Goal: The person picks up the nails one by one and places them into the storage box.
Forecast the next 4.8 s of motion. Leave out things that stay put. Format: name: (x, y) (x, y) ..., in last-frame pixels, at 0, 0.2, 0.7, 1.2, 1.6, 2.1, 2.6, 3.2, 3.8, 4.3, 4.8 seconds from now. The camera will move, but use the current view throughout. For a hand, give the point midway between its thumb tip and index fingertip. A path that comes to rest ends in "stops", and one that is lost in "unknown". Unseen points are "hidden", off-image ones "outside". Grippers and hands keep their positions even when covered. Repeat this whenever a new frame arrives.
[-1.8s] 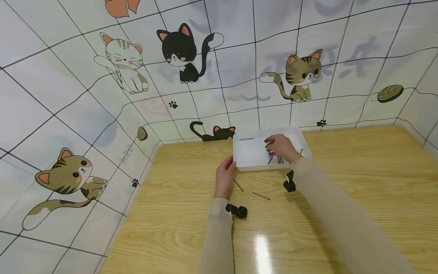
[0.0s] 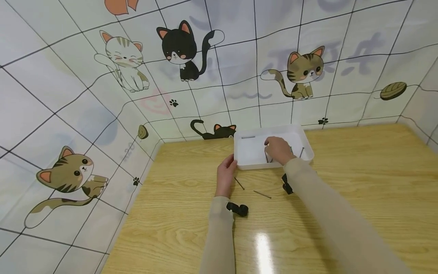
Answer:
dark metal nail: (263, 194) (263, 194) (263, 194) (263, 194) (263, 194) (263, 194) (263, 194) (263, 194) (263, 194) (260, 199) (256, 202)
right hand: (269, 146) (270, 144) (266, 144) (262, 156) (259, 167) (258, 173) (259, 177) (257, 182) (257, 186) (258, 189) (253, 193)

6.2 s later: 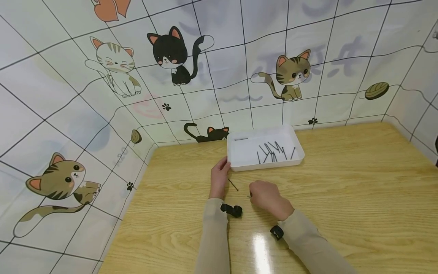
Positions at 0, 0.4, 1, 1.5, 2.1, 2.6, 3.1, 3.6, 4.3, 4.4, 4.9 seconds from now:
dark metal nail: (251, 196) (251, 194) (251, 168) (251, 145) (253, 148) (254, 153) stops
right hand: (259, 199) (257, 196) (252, 170) (252, 144) (256, 143) (256, 147) (256, 147) (257, 143) (255, 151) (254, 154) (253, 161)

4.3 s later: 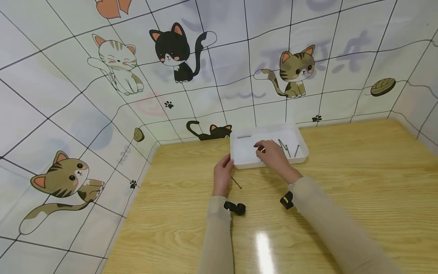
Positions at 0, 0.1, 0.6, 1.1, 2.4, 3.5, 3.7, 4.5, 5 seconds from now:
dark metal nail: (237, 183) (237, 183) (237, 183) (237, 183) (235, 181) (239, 186) (242, 182) (255, 149) (256, 153)
right hand: (258, 149) (258, 152) (257, 159) (252, 166) (239, 183) (247, 188) (248, 184) (256, 146) (258, 149)

